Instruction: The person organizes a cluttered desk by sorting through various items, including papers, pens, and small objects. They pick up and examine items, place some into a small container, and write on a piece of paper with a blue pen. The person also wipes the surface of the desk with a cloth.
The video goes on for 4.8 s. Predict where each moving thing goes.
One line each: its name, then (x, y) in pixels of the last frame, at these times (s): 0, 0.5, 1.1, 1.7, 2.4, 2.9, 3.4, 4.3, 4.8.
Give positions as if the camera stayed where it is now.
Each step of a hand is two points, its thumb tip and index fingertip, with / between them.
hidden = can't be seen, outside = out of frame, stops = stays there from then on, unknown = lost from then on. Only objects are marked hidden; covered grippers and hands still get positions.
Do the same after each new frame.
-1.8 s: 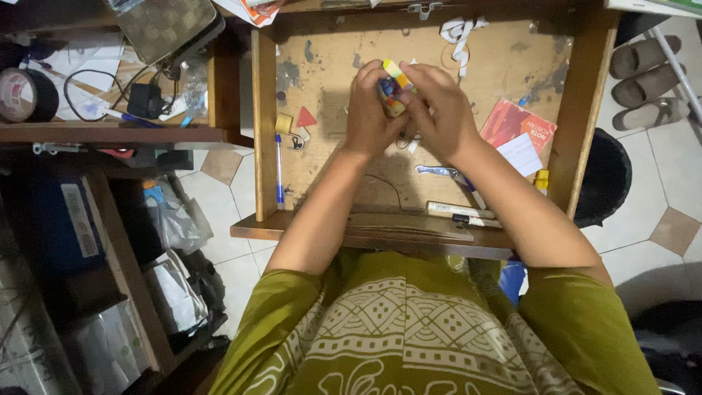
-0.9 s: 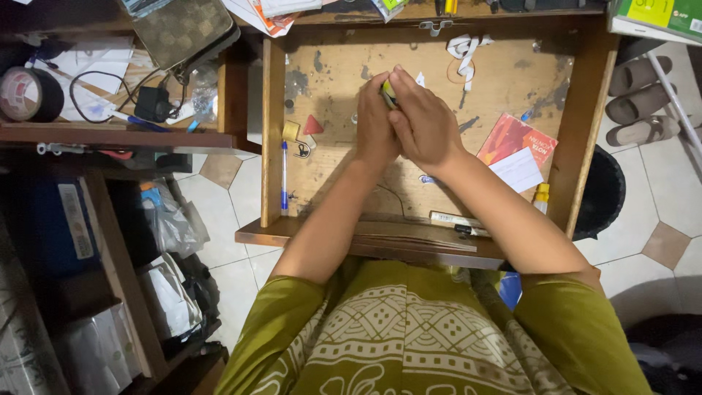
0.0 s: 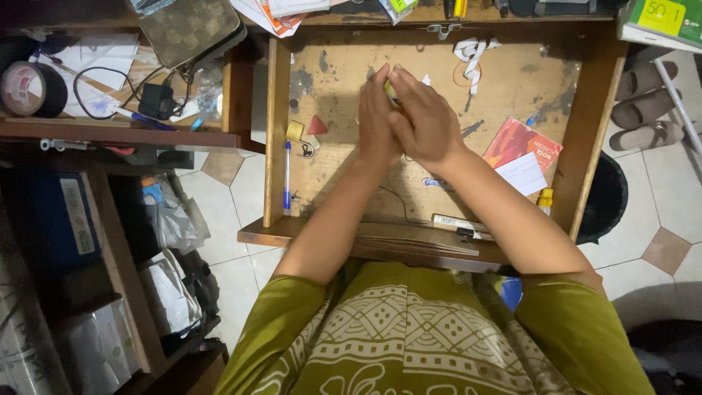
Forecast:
colorful marker box: (391, 92) (376, 43) outside outside outside stops
white paper slip: (521, 176) (521, 176) (521, 176) (521, 176) (521, 176) (521, 176) (521, 176) (521, 176) (544, 215)
small grey scrap: hidden hidden hidden hidden hidden (538, 131) (658, 234) hidden hidden
left hand: (410, 107)/(386, 66) (405, 104)/(375, 67) outside (325, 10)/outside (438, 66)/(444, 43) (499, 166)/(515, 143) (593, 251)/(635, 244) (484, 190)/(504, 157) (476, 185)/(492, 168)
right hand: (392, 115)/(395, 73) (387, 120)/(382, 83) outside outside outside (561, 148)/(560, 140) (675, 245)/(691, 235) (560, 186)/(563, 174) (511, 178)/(513, 150)

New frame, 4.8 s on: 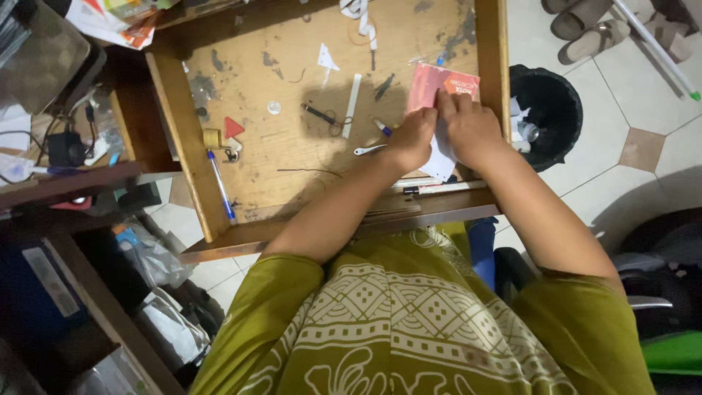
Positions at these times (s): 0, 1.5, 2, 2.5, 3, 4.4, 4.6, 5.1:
red receipt booklet: (441, 90) (441, 90) (441, 90) (427, 59) (373, 81) (372, 47) (371, 49) (372, 54)

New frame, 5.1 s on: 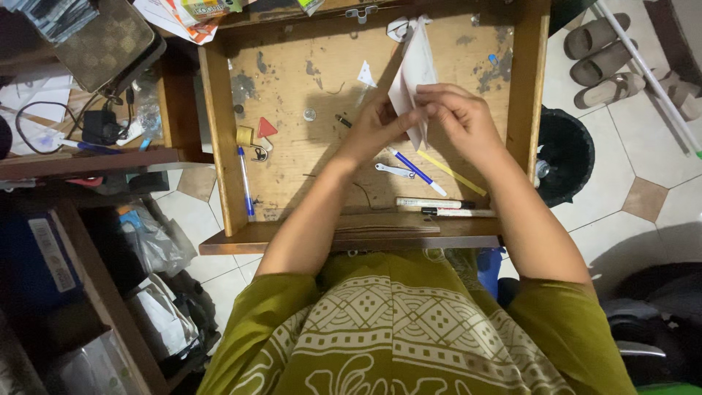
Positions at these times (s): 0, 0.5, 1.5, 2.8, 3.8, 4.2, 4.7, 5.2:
red receipt booklet: (415, 83) (416, 85) (431, 87) (594, 175) hidden hidden hidden hidden
blue marker with white end: (417, 171) (417, 171) (417, 171) (417, 171) (407, 152) (418, 119) (406, 111) (389, 115)
left hand: (415, 116)/(413, 102) (407, 108)/(418, 110) (404, 104)/(421, 107) (553, 198)/(574, 195) (374, 123)/(375, 111) (379, 129)/(382, 111) (395, 120)/(397, 108) (397, 122)/(395, 114)
right hand: (431, 108)/(422, 99) (424, 121)/(422, 96) (452, 119)/(449, 99) (606, 181)/(625, 172) (417, 169)/(419, 157) (425, 140)/(419, 137) (413, 131)/(403, 127) (392, 99)/(391, 67)

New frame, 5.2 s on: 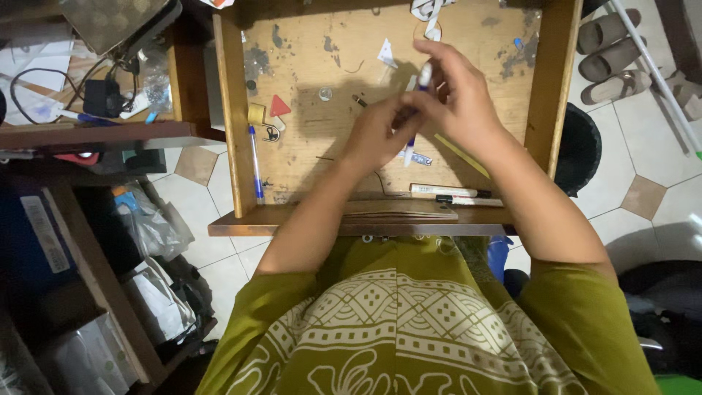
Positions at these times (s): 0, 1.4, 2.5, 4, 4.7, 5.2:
white paper slip: hidden hidden outside outside (426, 79) (426, 79)
blue marker with white end: (417, 110) (444, 54) outside outside outside outside
left hand: (420, 118)/(418, 109) (406, 102)/(405, 126) outside outside outside outside
right hand: (418, 94)/(421, 60) (429, 65)/(426, 74) outside outside outside outside

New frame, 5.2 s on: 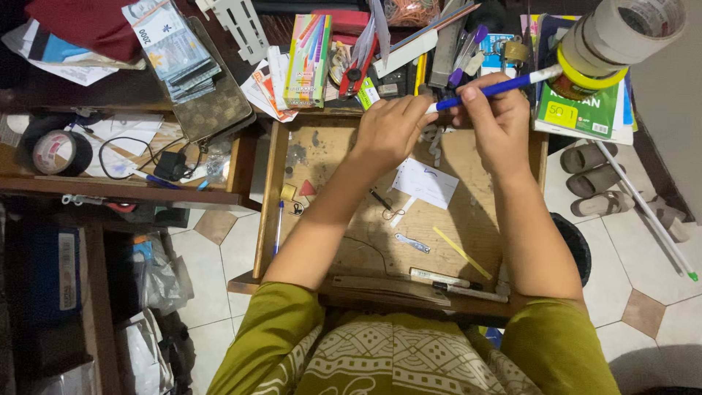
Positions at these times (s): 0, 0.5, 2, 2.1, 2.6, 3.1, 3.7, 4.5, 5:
blue marker with white end: (491, 90) (448, 63) outside outside outside (390, 69) (404, 108) hidden hidden
white marker cap: (431, 109) (402, 99) hidden outside hidden hidden hidden hidden hidden
white plastic pen holder: (240, 25) (240, 25) outside outside (260, 2) (360, 73) (383, 109) (390, 142) (381, 163)
left hand: (433, 117)/(427, 106) (405, 106)/(397, 100) (238, 35)/outside (238, 33)/outside (281, 42)/outside (366, 109)/(326, 33) (398, 152)/(358, 72) (400, 171)/(374, 108) (387, 194)/(363, 138)
right hand: (469, 92)/(467, 92) (412, 88)/(406, 88) outside outside (318, 2)/outside (379, 78)/(382, 55) (403, 144)/(403, 128) (413, 132)/(407, 112) (402, 165)/(394, 143)

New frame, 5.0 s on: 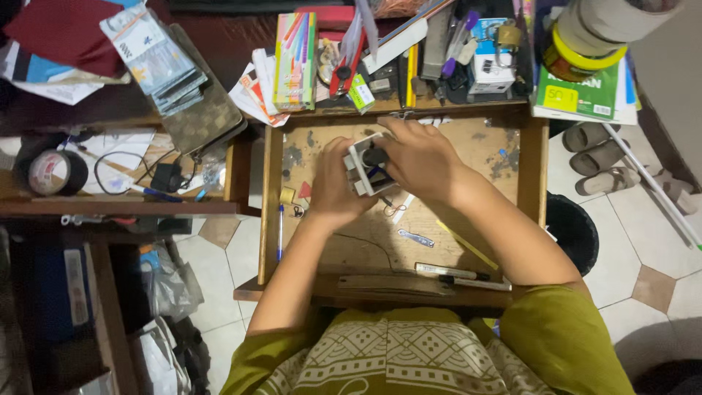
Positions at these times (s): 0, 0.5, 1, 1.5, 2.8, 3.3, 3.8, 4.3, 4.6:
white plastic pen holder: (371, 165) (368, 154) (362, 150) (364, 148) (368, 143) stops
yellow pencil: (411, 75) (411, 75) (411, 75) (411, 75) (411, 75) (411, 75) (464, 97) (398, 133) (389, 140)
black pen: (403, 79) (403, 79) (403, 79) (408, 70) (380, 156) stops
left hand: (377, 194)/(351, 141) (385, 181)/(348, 132) (377, 176)/(339, 128) (375, 174)/(341, 125) (380, 173)/(344, 118) stops
right hand: (390, 166)/(381, 145) (395, 130)/(388, 118) (398, 115)/(398, 96) (432, 92)/(432, 80) (410, 109)/(408, 99) (417, 119)/(413, 104) (513, 82)/(512, 76) (408, 116)/(409, 108) (402, 117)/(403, 108)

